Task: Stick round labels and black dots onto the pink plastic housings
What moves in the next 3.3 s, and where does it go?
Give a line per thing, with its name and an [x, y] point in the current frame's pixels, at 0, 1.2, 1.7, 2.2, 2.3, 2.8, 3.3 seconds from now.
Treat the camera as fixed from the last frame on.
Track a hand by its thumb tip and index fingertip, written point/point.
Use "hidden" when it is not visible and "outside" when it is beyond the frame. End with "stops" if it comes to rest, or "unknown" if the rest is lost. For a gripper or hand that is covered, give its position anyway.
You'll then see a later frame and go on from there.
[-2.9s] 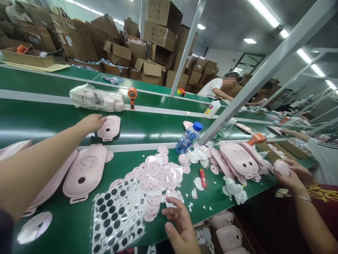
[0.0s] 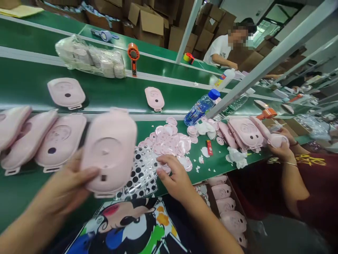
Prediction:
pink plastic housing: hidden [118, 175] [127, 179] [131, 182] [131, 182] [131, 182] [76, 171]
round pink patterned label: hidden hidden [129, 201] [131, 198] [130, 197] [133, 191] [76, 173]
right hand: [159, 169]/[156, 161] [168, 156]/[165, 156] [144, 208]/[132, 205] [141, 200]/[130, 196] [141, 199]/[133, 186] [143, 192]/[150, 160] [153, 179]/[148, 174]

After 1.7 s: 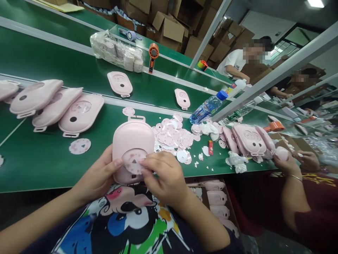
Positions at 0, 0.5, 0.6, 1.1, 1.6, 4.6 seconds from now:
pink plastic housing: [134, 150] [136, 155] [136, 155] [136, 155] [97, 135] [112, 128]
round pink patterned label: [135, 162] [135, 164] [134, 164] [137, 162] [96, 137] [123, 143]
left hand: [125, 155]/[128, 144] [132, 158]/[131, 149] [132, 158]/[131, 148] [131, 160]/[129, 145] [100, 143]/[87, 115] [123, 148]/[99, 117]
right hand: [147, 170]/[137, 166] [144, 167]/[135, 163] [144, 167]/[140, 154] [146, 165]/[155, 139] [154, 159]/[150, 155] [134, 162]/[151, 131]

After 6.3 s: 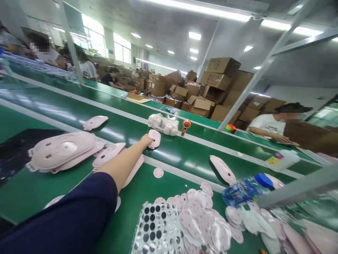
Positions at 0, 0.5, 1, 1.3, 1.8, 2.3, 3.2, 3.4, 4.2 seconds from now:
pink plastic housing: [154, 138] [161, 152] stops
pink plastic housing: [63, 147] [98, 166] [131, 183] [151, 204] [150, 205] [148, 207] [143, 213] [135, 215] [134, 219]
round pink patterned label: [154, 135] [161, 149] stops
black dot sticker: hidden hidden hidden hidden hidden hidden [156, 250] [155, 243] [155, 242]

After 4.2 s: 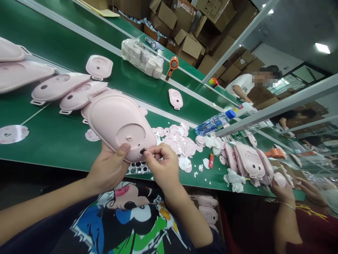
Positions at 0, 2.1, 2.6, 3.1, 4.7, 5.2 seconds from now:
pink plastic housing: [121, 127] [175, 86] stops
pink plastic housing: [99, 67] [130, 80] [137, 86] hidden [150, 138] [150, 140]
black dot sticker: [143, 151] [174, 87] stops
left hand: [130, 140]/[110, 118] [137, 72]/[135, 65] [142, 81]/[135, 79] unknown
right hand: [147, 153]/[147, 156] [175, 158]/[172, 152] [174, 147]/[172, 139] [175, 147]/[174, 140] unknown

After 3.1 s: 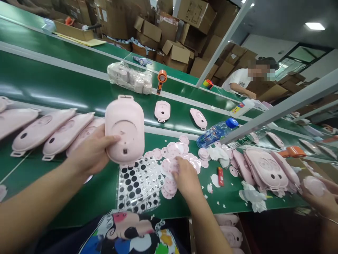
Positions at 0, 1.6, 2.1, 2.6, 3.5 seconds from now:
pink plastic housing: hidden [141, 179] [141, 180] [140, 181] [126, 157]
round pink patterned label: hidden [141, 185] [141, 187] [141, 182] [124, 154]

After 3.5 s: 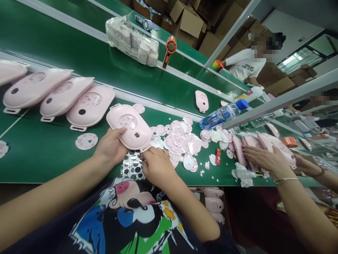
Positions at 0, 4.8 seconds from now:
pink plastic housing: [129, 127] [150, 139]
round pink patterned label: [127, 123] [152, 142]
left hand: [131, 127]/[126, 117] [149, 150]/[141, 128]
right hand: [146, 161]/[143, 160] [160, 143]/[161, 128]

